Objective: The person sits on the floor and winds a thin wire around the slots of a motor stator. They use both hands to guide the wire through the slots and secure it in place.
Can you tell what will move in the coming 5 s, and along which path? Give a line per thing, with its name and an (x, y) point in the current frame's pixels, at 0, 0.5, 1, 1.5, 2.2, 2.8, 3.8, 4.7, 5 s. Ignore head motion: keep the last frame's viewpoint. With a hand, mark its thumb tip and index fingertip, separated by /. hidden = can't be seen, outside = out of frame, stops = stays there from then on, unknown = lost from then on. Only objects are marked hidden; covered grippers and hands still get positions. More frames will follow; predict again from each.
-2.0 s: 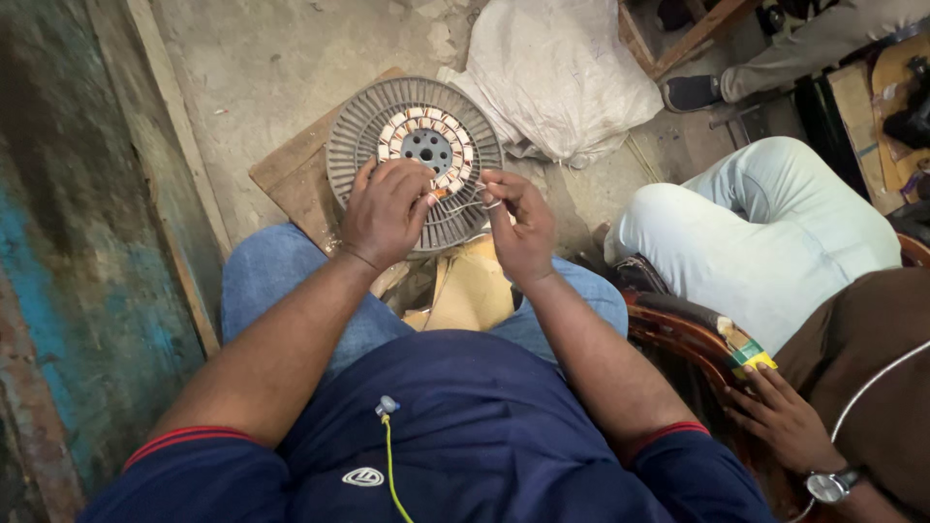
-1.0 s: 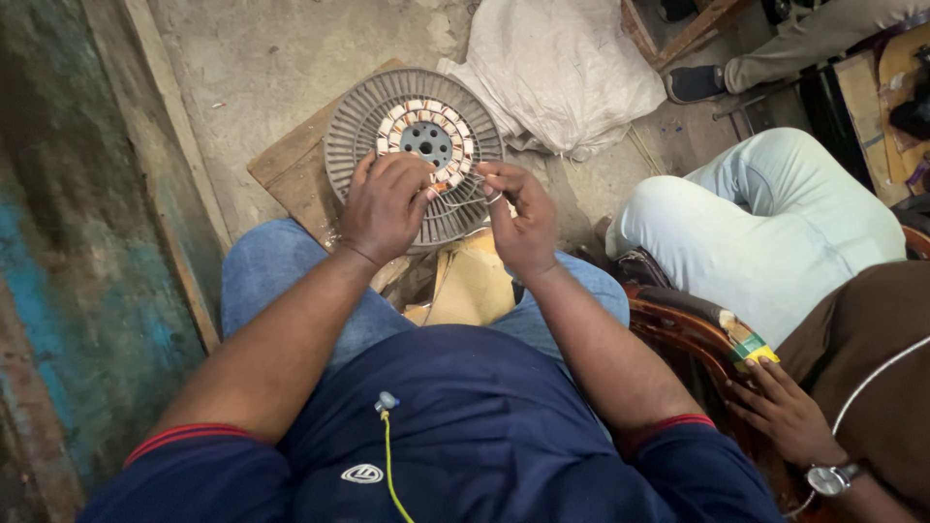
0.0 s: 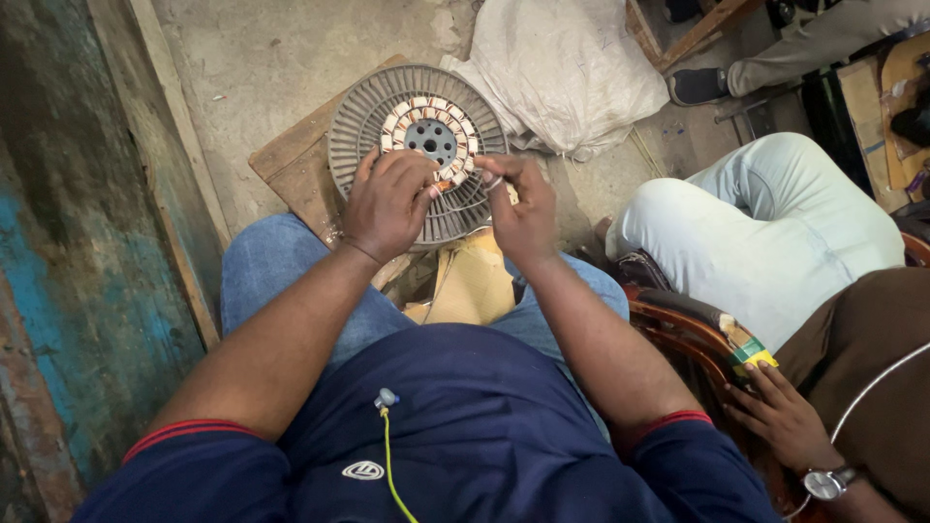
thin white binding string: (471, 203) (454, 168) (437, 183) (435, 197) (465, 182) (437, 198) (433, 209) (448, 205) (446, 206)
right hand: (489, 174)/(491, 168) (452, 143)/(448, 136) (507, 184)/(520, 153) (434, 214)/(440, 197) (500, 193)/(505, 183) (443, 221)/(440, 204) (429, 217)/(447, 201) (478, 215)/(468, 221) (468, 219)/(463, 226)

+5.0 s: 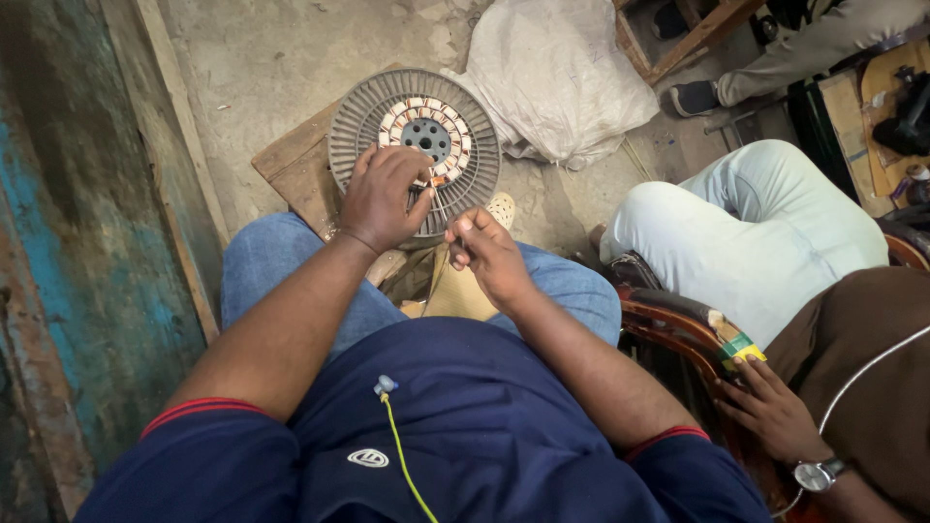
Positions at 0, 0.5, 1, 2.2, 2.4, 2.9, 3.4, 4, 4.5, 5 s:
thin white binding string: (442, 208) (439, 209) (436, 218) (493, 220) (499, 209) (491, 188) (496, 180) (478, 187) (464, 191) (463, 174)
left hand: (427, 194)/(430, 166) (430, 197)/(427, 173) (434, 187)/(425, 172) (442, 179)/(440, 163) (442, 183)/(433, 176) (436, 189)/(426, 185) (436, 187)/(427, 186) (431, 187)/(426, 179) stops
right hand: (463, 220)/(458, 227) (456, 227)/(452, 234) (440, 256)/(447, 255) (533, 256)/(533, 246) (551, 224)/(548, 218) (538, 162)/(541, 152) (537, 156)/(545, 145) (512, 155)/(519, 149) (469, 142)/(475, 137) (461, 142)/(466, 139)

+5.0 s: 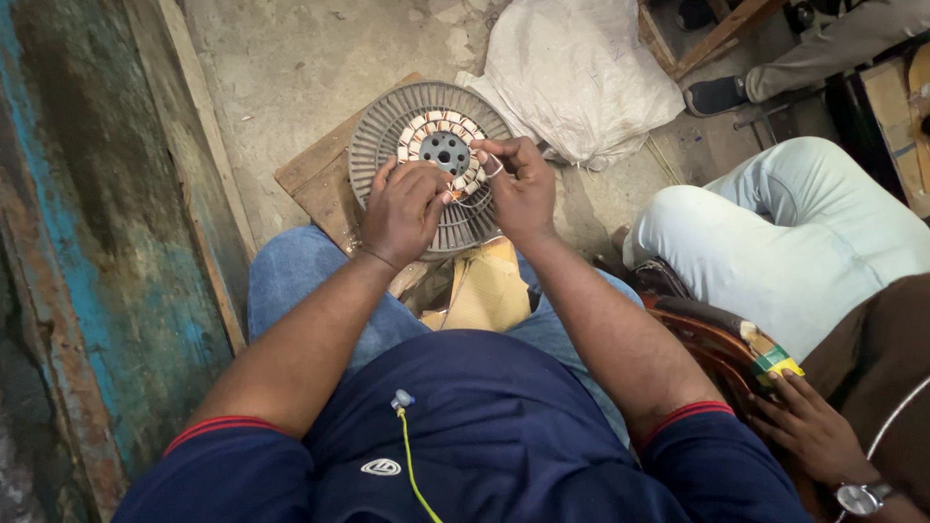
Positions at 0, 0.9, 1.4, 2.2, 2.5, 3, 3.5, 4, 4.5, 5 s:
thin white binding string: (482, 183) (478, 193) (474, 198) (476, 200) (467, 194) (453, 206) (447, 209) (464, 194) (458, 178) (447, 165)
right hand: (480, 150)/(485, 148) (479, 151)/(486, 151) (475, 152)/(481, 147) (483, 162)/(489, 161) (460, 159)/(466, 156) (502, 192)/(507, 150) (446, 240)/(454, 210) (480, 200)/(481, 199) (463, 163)/(470, 158) (448, 139)/(450, 131)

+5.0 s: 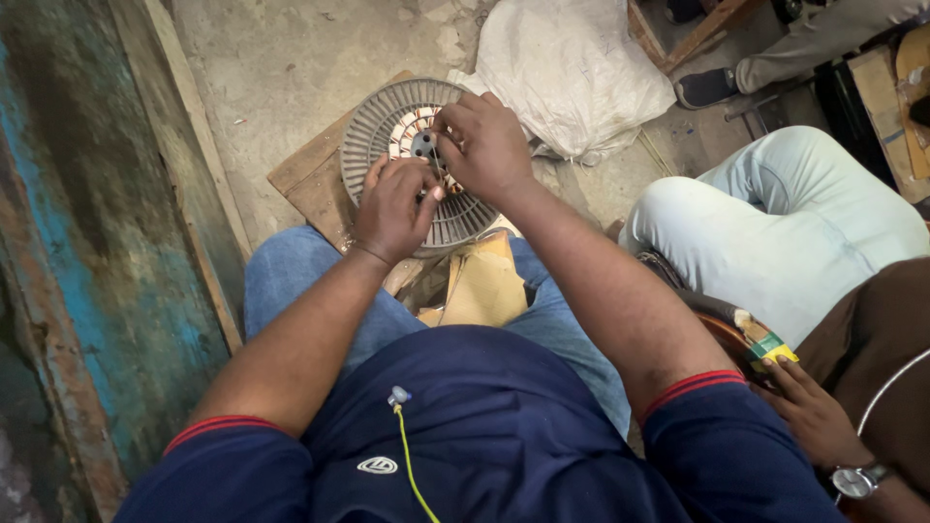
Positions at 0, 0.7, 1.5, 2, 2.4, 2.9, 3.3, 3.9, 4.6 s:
thin white binding string: (439, 163) (450, 154) (448, 159) (457, 225) (445, 208) (454, 233) (456, 222) (462, 218) (453, 211)
right hand: (439, 136)/(441, 128) (489, 181)/(487, 167) (443, 231)/(453, 224) (491, 270)/(483, 246) (442, 224)/(459, 211) (461, 274)/(467, 268) (487, 226)/(476, 232) (486, 212)/(478, 223) (478, 224)/(469, 231)

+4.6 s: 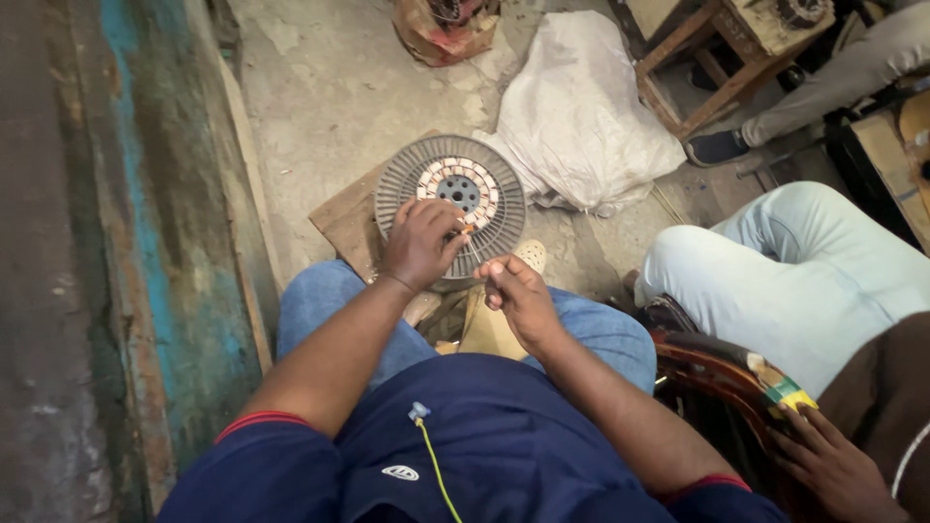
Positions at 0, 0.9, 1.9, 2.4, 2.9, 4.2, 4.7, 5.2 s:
thin white binding string: (472, 253) (477, 253) (467, 257) (480, 261) (506, 271) (472, 238) (473, 229) (470, 228)
right hand: (495, 265)/(486, 272) (506, 262)/(493, 265) (472, 280)/(464, 278) (499, 290)/(495, 286) (551, 325)/(553, 312) (489, 210)/(485, 199) (487, 213)/(477, 207) (467, 216)/(461, 210)

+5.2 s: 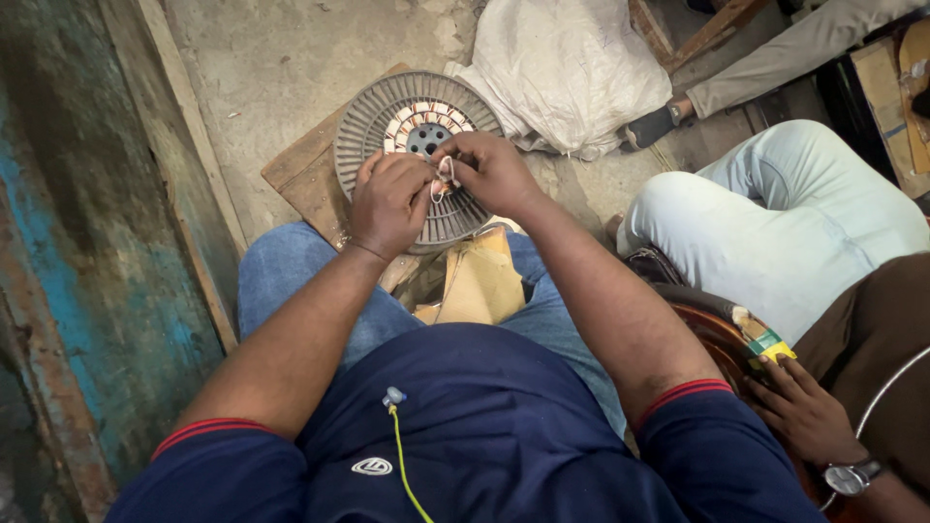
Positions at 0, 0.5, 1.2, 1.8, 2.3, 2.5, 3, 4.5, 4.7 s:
thin white binding string: (446, 179) (444, 192) (456, 215) (444, 204) (445, 226) (455, 208) stops
right hand: (442, 164)/(435, 157) (472, 202)/(478, 177) (493, 293)/(495, 289) (436, 224)/(458, 205) (447, 258)/(455, 253) (471, 233)/(473, 230) (472, 216)/(468, 223) (478, 214)/(477, 221) (473, 215)/(465, 216)

